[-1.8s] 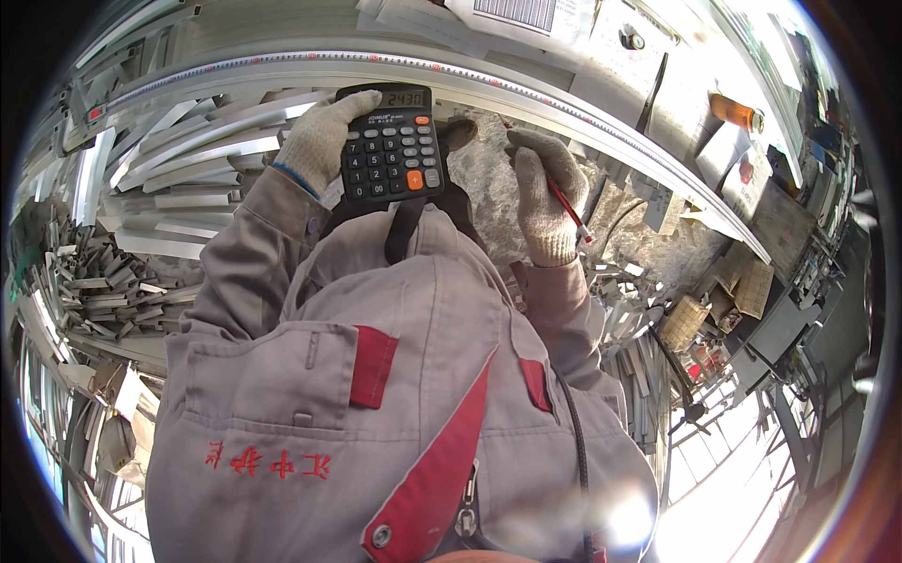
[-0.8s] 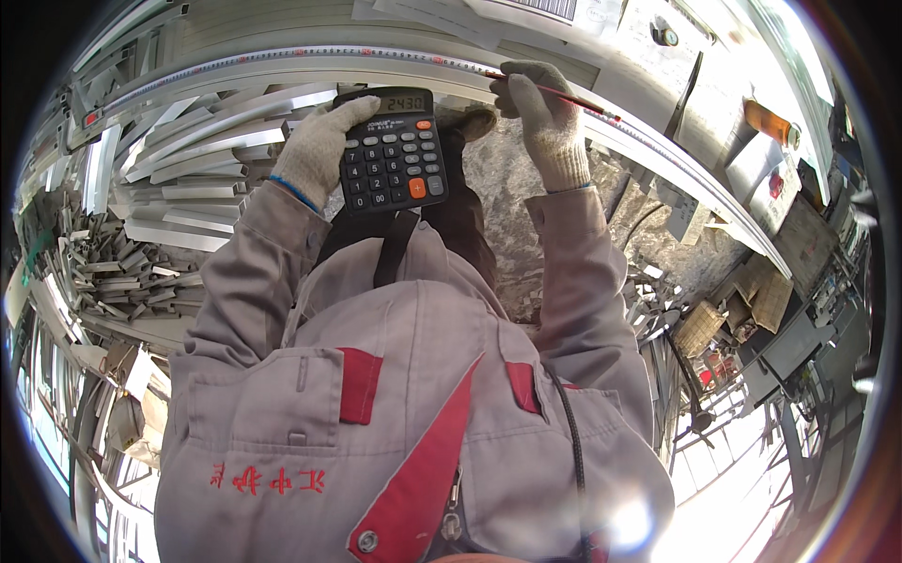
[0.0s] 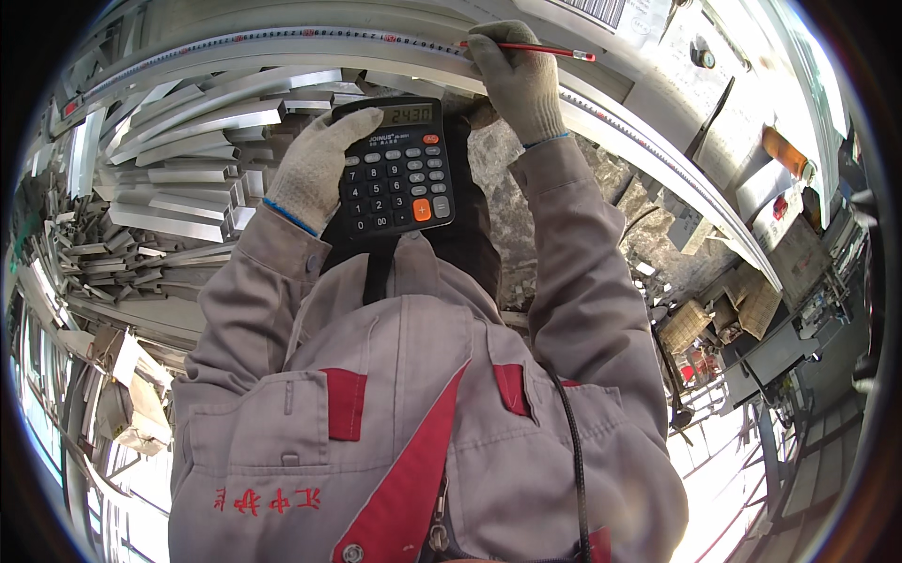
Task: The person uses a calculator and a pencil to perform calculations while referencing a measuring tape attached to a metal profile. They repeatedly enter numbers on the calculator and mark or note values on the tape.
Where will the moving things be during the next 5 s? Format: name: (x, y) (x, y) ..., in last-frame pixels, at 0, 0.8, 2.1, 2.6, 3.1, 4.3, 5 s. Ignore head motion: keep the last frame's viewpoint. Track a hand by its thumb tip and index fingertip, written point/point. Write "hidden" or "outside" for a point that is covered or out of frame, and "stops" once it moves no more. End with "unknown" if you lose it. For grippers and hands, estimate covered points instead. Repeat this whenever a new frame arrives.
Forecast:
black desktop calculator: (395, 165) (387, 168) (383, 166) (379, 165) (378, 174) (383, 174) (409, 151)
red pencil: (527, 48) (526, 50) (516, 74) (539, 85) (527, 202) (507, 231) (492, 251)
left hand: (376, 112)/(384, 113) (370, 117)/(382, 117) (361, 116)/(370, 112) (358, 116)/(371, 110) (363, 122)/(374, 119) (365, 120)/(377, 118) (396, 90)/(404, 90)
right hand: (471, 40)/(471, 37) (467, 42)/(472, 38) (465, 51)/(475, 48) (488, 54)/(492, 48) (498, 160)/(493, 144) (480, 203)/(478, 188) (477, 225)/(466, 223)

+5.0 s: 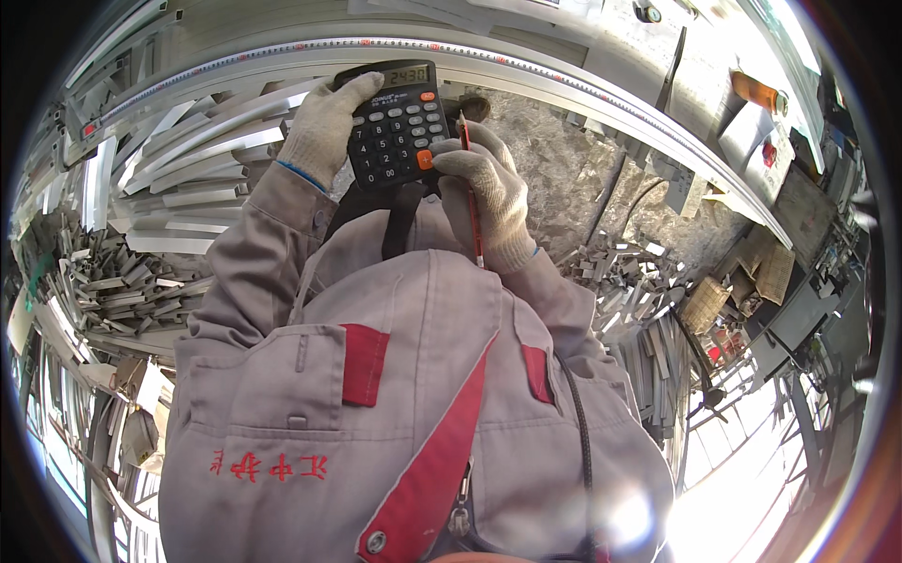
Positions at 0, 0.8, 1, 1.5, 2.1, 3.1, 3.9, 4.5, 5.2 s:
black desktop calculator: (393, 124) (419, 133) (417, 128) (407, 116) (410, 124) (413, 138) (417, 149) (417, 169) (415, 173)
red pencil: (471, 189) (457, 188) (456, 191) (480, 195) (505, 198) (580, 176) (526, 46) (523, 42) (519, 43)
left hand: (375, 75)/(383, 77) (419, 79)/(423, 80) (413, 74)/(415, 77) (392, 69)/(390, 71) (397, 78)/(394, 80) (403, 92)/(406, 95) (407, 108)/(411, 109) (412, 129)/(415, 132) (409, 134)/(411, 135)
right hand: (457, 173)/(442, 162) (436, 187)/(431, 173) (427, 198)/(424, 184) (458, 179)/(455, 174) (485, 166)/(479, 165) (542, 143)/(548, 129) (479, 41)/(476, 37) (475, 38)/(479, 40) (471, 40)/(474, 38)

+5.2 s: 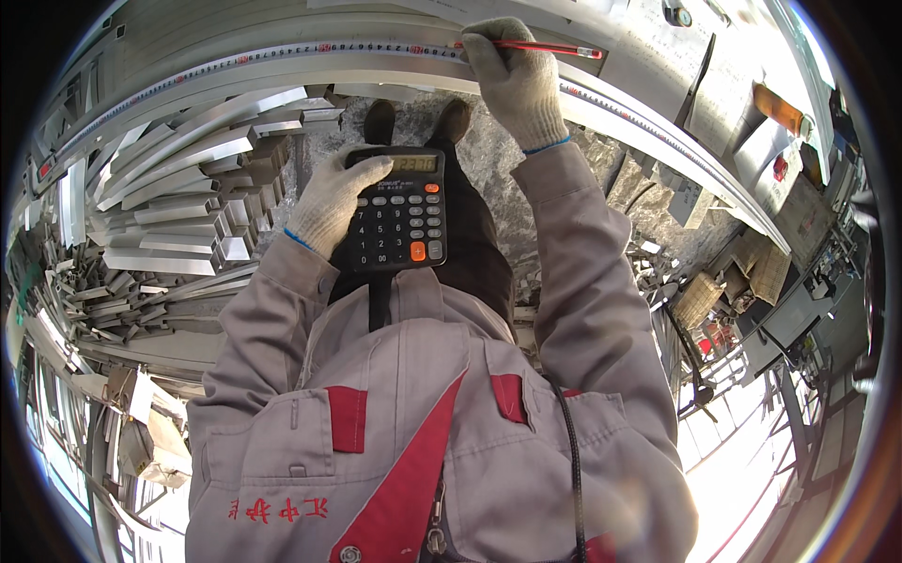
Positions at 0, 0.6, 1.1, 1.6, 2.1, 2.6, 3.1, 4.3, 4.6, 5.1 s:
black desktop calculator: (395, 207) (392, 203) (383, 194) (355, 183) (371, 169) (392, 174) (398, 165) (407, 163) (406, 159) (409, 166)
red pencil: (528, 45) (537, 51) (542, 71) (495, 219) (484, 265) (465, 270) (457, 265) (441, 276) (511, 275) (519, 270)
left hand: (385, 161)/(389, 158) (383, 157)/(385, 155) (363, 147)/(371, 144) (323, 142)/(330, 135) (341, 117)/(346, 113) (378, 113)/(382, 104) (392, 106)/(398, 97) (392, 100)/(399, 92) (386, 100)/(388, 94) (391, 110)/(395, 104)
right hand: (466, 39)/(469, 36) (473, 36)/(475, 31) (494, 39)/(486, 27) (457, 188)/(458, 169) (461, 229)/(455, 224) (446, 244)/(435, 245) (440, 244)/(424, 236) (423, 267)/(410, 269) (491, 237)/(487, 239) (502, 227)/(491, 222)

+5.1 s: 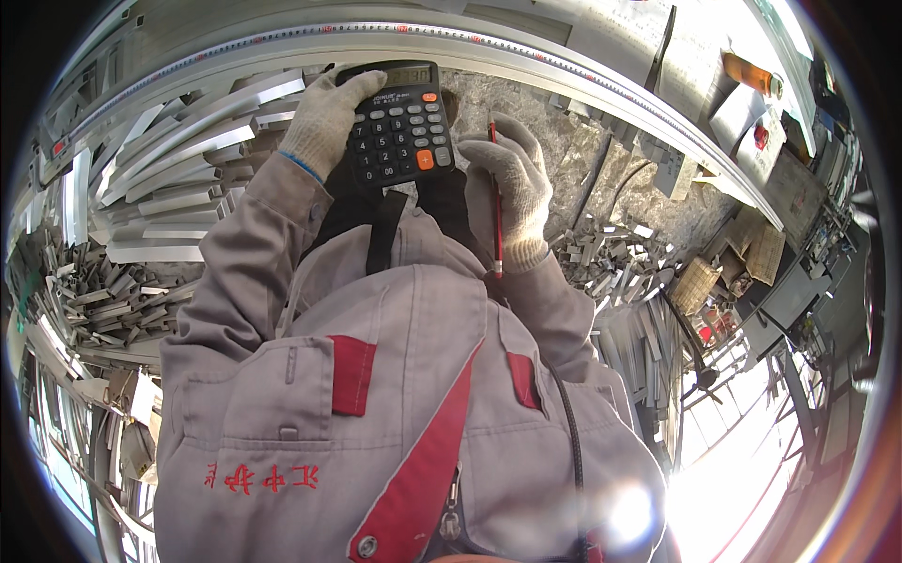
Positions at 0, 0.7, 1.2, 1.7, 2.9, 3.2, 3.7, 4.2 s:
black desktop calculator: (397, 122) (398, 122) (401, 120) (398, 123) (397, 142) (397, 143) (394, 144) (385, 146)
red pencil: (496, 194) (552, 64) (544, 45) (528, 30) (518, 31) (518, 31) (509, 42) (499, 45)
left hand: (382, 75)/(385, 73) (384, 74)/(388, 75) (387, 73)/(391, 73) (384, 78)/(389, 79) (384, 97)/(383, 98) (381, 98)/(382, 98) (380, 98)/(381, 99) (370, 102)/(372, 102)
right hand: (479, 160)/(466, 149) (505, 47)/(499, 40) (492, 37)/(490, 32) (478, 25)/(476, 23) (472, 26)/(475, 24) (472, 25)/(474, 23) (456, 28)/(461, 25) (450, 30)/(458, 26)

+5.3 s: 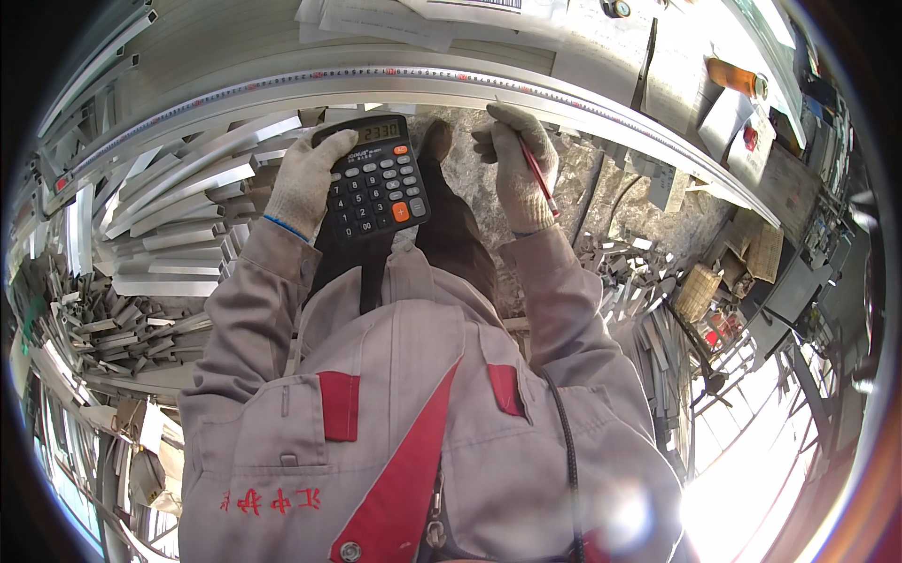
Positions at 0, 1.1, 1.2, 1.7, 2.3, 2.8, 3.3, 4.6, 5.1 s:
black desktop calculator: (371, 177) (376, 181) (379, 183) (384, 189) (395, 179) (388, 180) (386, 179) (399, 174) (402, 162)
red pencil: (531, 160) (449, 258) (444, 259) (434, 261) (402, 263) (406, 263) (470, 267) (600, 153) (598, 100)
left hand: (351, 132)/(357, 130) (367, 130)/(371, 120) (372, 132)/(374, 123) (384, 140)/(386, 132) (390, 140)/(394, 129) (378, 129)/(383, 119) (377, 129)/(379, 120) (385, 129)/(385, 124) (386, 113)/(387, 109)
right hand: (498, 126)/(487, 111) (432, 234)/(420, 228) (429, 234)/(415, 235) (414, 244)/(406, 243) (379, 258)/(371, 251) (393, 261)/(384, 259) (454, 240)/(446, 239) (568, 128)/(564, 109) (559, 81)/(554, 76)

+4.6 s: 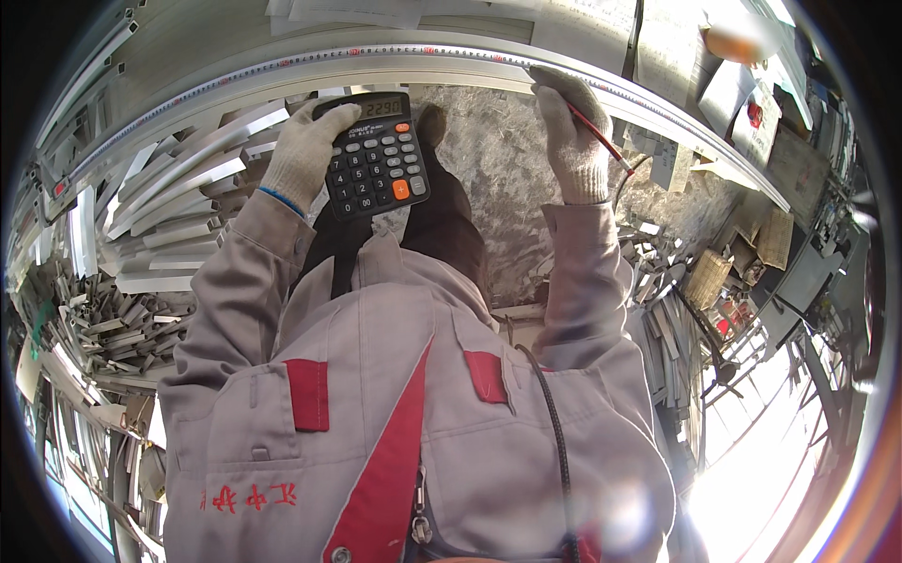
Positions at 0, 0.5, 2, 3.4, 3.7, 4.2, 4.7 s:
red pencil: (581, 117) (580, 65) (503, 33) (509, 37) (506, 51) (503, 55) (531, 81)
left hand: (353, 108)/(356, 104) (352, 93)/(356, 89) (375, 104)/(378, 101) (365, 108)/(367, 106) (357, 113)/(358, 110) (355, 117)/(358, 114) (344, 118)/(345, 115)
right hand: (543, 92)/(538, 73) (535, 48)/(531, 45) (454, 36)/(457, 35) (457, 35)/(456, 35) (454, 45)/(458, 43) (455, 45)/(458, 43) (478, 62)/(475, 55)

